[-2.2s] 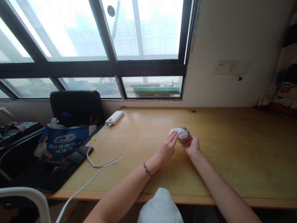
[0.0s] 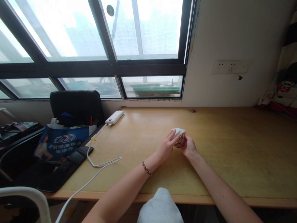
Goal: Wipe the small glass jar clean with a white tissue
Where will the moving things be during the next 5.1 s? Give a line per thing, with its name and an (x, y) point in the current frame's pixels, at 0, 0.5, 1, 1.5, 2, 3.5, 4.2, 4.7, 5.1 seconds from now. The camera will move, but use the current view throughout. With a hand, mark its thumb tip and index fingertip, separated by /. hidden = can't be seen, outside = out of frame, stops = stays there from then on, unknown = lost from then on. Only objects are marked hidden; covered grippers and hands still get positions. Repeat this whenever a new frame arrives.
small glass jar: (180, 139) (183, 136) (181, 136) (180, 132) (177, 130) (178, 133) stops
white tissue: (179, 132) (179, 132) (174, 128) (176, 145) (172, 144) (173, 131) (169, 133) (173, 133) (168, 130)
left hand: (169, 145)/(181, 135) (174, 144)/(184, 138) (170, 143)/(175, 131) (177, 145)/(180, 138) (171, 134)/(175, 137) (168, 139)/(174, 131) (167, 140)/(174, 132) (167, 138)/(173, 131) (170, 144)/(177, 139)
right hand: (183, 133)/(179, 131) (188, 132)/(185, 131) (187, 131)/(185, 131) (185, 131)/(184, 134) (175, 137)/(174, 136) (173, 139)/(182, 126) stops

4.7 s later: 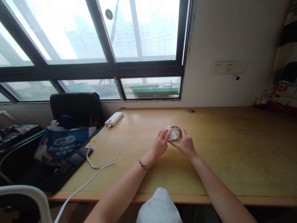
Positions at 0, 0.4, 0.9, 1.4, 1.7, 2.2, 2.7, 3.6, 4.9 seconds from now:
left hand: (165, 139)/(172, 132) (168, 144)/(175, 140) (166, 144)/(176, 136) (176, 144)/(174, 142) (171, 142)/(172, 144) (175, 144)/(180, 138) (175, 145)/(178, 143) unknown
right hand: (171, 141)/(178, 127) (171, 140)/(178, 127) (170, 141)/(178, 128) (173, 139)/(178, 127) (183, 129)/(175, 130) (183, 131)/(179, 128) (183, 131)/(180, 131) (181, 132)/(176, 133) (180, 132)/(175, 133)

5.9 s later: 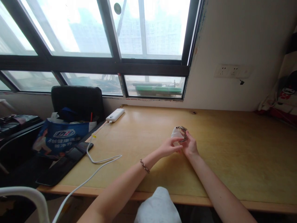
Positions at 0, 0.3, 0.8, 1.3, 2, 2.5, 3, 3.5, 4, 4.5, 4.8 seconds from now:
small glass jar: (181, 134) (180, 133) (178, 134) (181, 134) (179, 135) (177, 136) (175, 138) (172, 136) (171, 133) (192, 127) (212, 123)
white tissue: (176, 134) (176, 134) (175, 135) (174, 133) (166, 126) (164, 132) (168, 135) (172, 137) (174, 138) stops
left hand: (183, 147)/(184, 139) (180, 146)/(184, 134) (180, 144)/(177, 127) (180, 145)/(183, 141) (177, 144)/(177, 129) (178, 145)/(173, 129) (179, 147)/(177, 134) (176, 143)/(176, 135) (173, 140)/(172, 133) (178, 144)/(176, 137) (174, 138)/(175, 138)
right hand: (187, 131)/(183, 130) (187, 131)/(181, 130) (183, 132)/(178, 131) (186, 131)/(181, 130) (187, 132)/(181, 132) (186, 132)/(179, 132) (185, 133)/(180, 140) (180, 136)/(178, 133) (173, 144)/(168, 136) (190, 133)/(189, 132) (210, 129)/(210, 126)

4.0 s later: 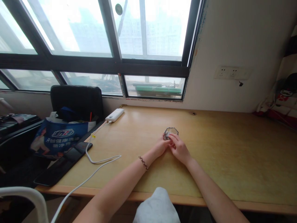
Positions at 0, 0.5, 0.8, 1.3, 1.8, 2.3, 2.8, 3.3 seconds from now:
small glass jar: (171, 134) (192, 128) (211, 124) (220, 126) (217, 126) (220, 126) stops
white tissue: (173, 138) (175, 140) (175, 139) (176, 139) (175, 139) (175, 141) (179, 148) (179, 145)
left hand: (173, 140)/(172, 133) (177, 144)/(176, 138) (174, 138)/(174, 138) (174, 138)/(175, 137) (173, 138)/(174, 137) (172, 135)/(173, 135) (175, 140)/(174, 143) (175, 139)/(175, 139)
right hand: (173, 144)/(168, 136) (190, 133)/(189, 132) (210, 129)/(209, 127) (219, 130)/(219, 128) (217, 130)/(216, 127) (202, 127)/(201, 126) (182, 139)/(182, 143) (184, 138)/(181, 137)

